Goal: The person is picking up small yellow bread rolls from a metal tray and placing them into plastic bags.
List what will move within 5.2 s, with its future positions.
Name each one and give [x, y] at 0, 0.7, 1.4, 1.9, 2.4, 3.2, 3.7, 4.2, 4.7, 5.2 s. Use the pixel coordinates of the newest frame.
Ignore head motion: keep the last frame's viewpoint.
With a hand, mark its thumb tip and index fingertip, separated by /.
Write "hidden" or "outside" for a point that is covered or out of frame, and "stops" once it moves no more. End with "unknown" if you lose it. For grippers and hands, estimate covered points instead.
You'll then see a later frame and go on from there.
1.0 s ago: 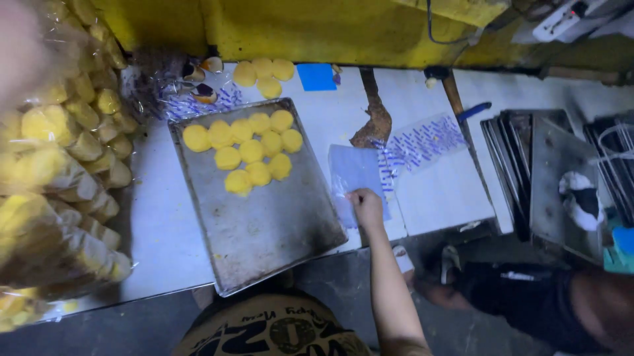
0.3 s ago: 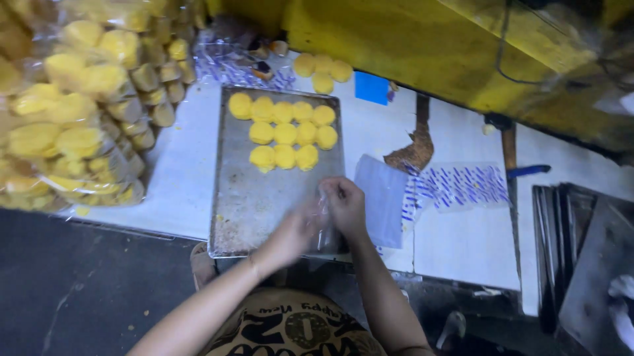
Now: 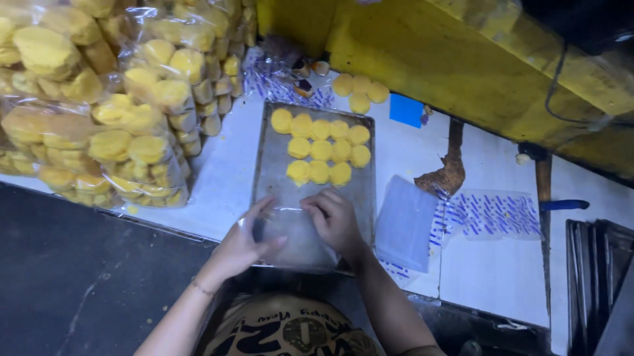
clear plastic bag: [289, 233] [262, 221] [267, 252] [287, 258] [273, 245] [264, 228] [293, 245] [283, 221] [290, 220] [303, 179]
yellow bread roll: [298, 172] [298, 172] [287, 197] [269, 188] stops
bunch of four yellow rolls: [330, 173] [330, 173] [330, 173] [337, 169] [361, 141] [291, 192] [296, 209] [273, 212] [281, 216] [292, 176]
pair of yellow rolls: [349, 132] [349, 132] [349, 132] [349, 132] [349, 132] [349, 132] [349, 132] [349, 132] [333, 132] [367, 147]
left hand: [278, 232]/[266, 199] [229, 197]/[239, 214] [213, 241]/[238, 232] [247, 254]/[271, 242] [231, 238]/[259, 229] [247, 217]/[265, 205] [280, 222]/[294, 202] [302, 249]/[319, 219] [266, 225]/[288, 193] [284, 172]/[308, 149]
right hand: [305, 202]/[303, 204] [283, 190]/[284, 197] [292, 200]/[300, 183] [330, 171]/[340, 159] [356, 150]/[371, 131] [275, 211]/[293, 182] [296, 227]/[296, 199] [285, 240]/[283, 234] [330, 134]/[338, 123] [351, 154]/[389, 139]

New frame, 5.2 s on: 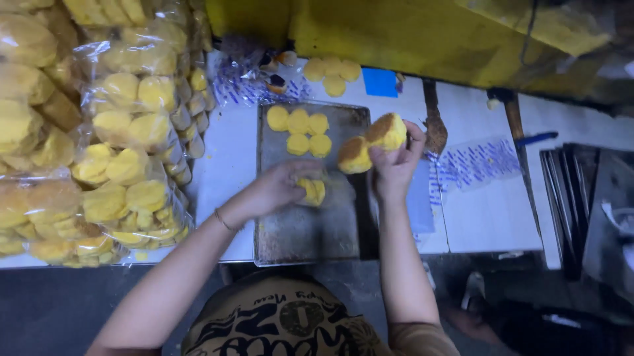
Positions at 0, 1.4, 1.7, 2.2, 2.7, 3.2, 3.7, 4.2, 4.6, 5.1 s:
clear plastic bag: hidden [394, 196] [406, 196] [359, 245] [272, 246] [269, 250] [292, 252] [308, 248] [287, 211] [290, 204]
yellow bread roll: [288, 206] [288, 206] [288, 206] [288, 206] [288, 206] [288, 206] [288, 206] [275, 206] hidden hidden
bunch of three yellow rolls: [312, 139] [312, 139] [312, 139] [312, 139] [312, 139] [316, 144] [311, 121] [272, 192] [276, 201] [288, 198]
left hand: [304, 190]/[317, 160] [170, 48]/[173, 36] [394, 226]/[396, 188] [354, 202]/[351, 200] [230, 231]/[239, 230] [224, 238]/[240, 235] [250, 260]/[268, 250] [276, 254]/[284, 238] [309, 229]/[317, 189] [277, 217]/[289, 179]
right hand: [357, 153]/[390, 129] [386, 213]/[394, 205] [405, 191]/[400, 193] [360, 199]/[351, 189] [274, 219]/[285, 214] [303, 153]/[315, 138] [306, 132]/[306, 110] [280, 209]/[261, 186] [293, 226]/[283, 226] [289, 137]/[266, 123]

